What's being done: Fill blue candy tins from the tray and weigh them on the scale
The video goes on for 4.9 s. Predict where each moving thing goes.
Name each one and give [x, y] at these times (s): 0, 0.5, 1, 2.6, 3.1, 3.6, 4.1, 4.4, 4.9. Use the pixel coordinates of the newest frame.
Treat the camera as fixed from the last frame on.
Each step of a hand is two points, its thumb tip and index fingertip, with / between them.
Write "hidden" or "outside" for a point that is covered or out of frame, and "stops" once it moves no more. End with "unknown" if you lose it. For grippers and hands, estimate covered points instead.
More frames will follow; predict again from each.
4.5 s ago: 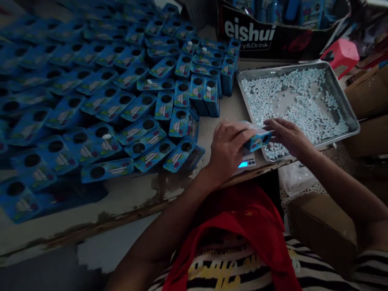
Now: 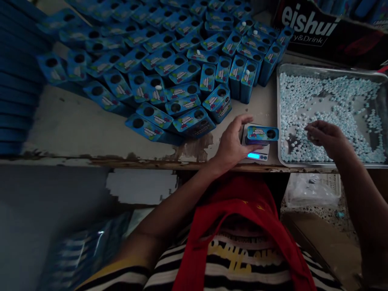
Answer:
blue candy tin: [218, 102] [218, 102] [218, 102] [251, 126] [259, 135] stops
left hand: [265, 146]/[251, 118] [268, 144]/[258, 128] [265, 143]/[265, 127] unknown
right hand: [303, 129]/[307, 132] [295, 127]/[289, 129] [286, 119]/[284, 118] [255, 130]/[249, 126] [301, 138]/[312, 127] [297, 131]/[299, 126] [311, 133]/[318, 131] [303, 124]/[307, 125] [306, 126]/[308, 128]

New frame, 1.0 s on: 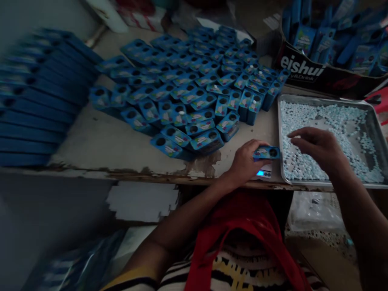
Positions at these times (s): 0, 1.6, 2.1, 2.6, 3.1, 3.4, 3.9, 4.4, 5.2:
blue candy tin: [229, 125] [256, 146] [263, 153] stops
right hand: [286, 141]/[284, 139] [260, 149]/[255, 145] [300, 157]/[309, 146] [296, 149]/[298, 145] [309, 152]/[315, 150] [301, 145]/[305, 145] [304, 147]/[306, 148] [308, 149]/[311, 147] [301, 150]/[304, 145]

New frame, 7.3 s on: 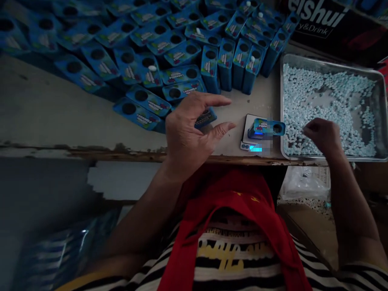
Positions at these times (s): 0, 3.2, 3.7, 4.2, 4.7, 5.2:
blue candy tin: [252, 68] [252, 68] [256, 72] [269, 124] [275, 116] [270, 118]
right hand: [304, 131]/[304, 131] [296, 94]/[298, 95] [265, 78]/[258, 74] [277, 126]/[277, 127] [284, 116]/[286, 114] [268, 114]/[270, 114]

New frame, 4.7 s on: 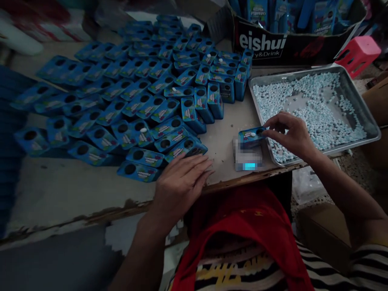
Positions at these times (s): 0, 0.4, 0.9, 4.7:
left hand: [208, 169]/[214, 164] [210, 157]/[210, 150] [214, 153]/[220, 145] [193, 173]/[205, 165]
right hand: [261, 131]/[263, 129] [248, 134]/[249, 134] [248, 134]/[248, 135] unknown

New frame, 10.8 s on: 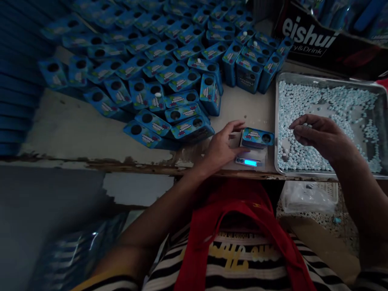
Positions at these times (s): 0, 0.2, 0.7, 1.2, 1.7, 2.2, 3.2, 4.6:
blue candy tin: [257, 138] [263, 136] [275, 127] [255, 142] [258, 141] stops
left hand: [250, 148]/[246, 126] [258, 139]/[261, 130] [267, 124]/[271, 117] [254, 150]/[246, 131] [214, 148]/[214, 137] [218, 148]/[214, 131] [249, 146]/[242, 127] [237, 150]/[229, 127]
right hand: [293, 129]/[293, 128] [294, 133]/[294, 127] [293, 124]/[287, 127] [306, 134]/[305, 129] [330, 113]/[330, 119] [330, 124]/[329, 119] [316, 130]/[319, 116] [281, 128]/[280, 125]

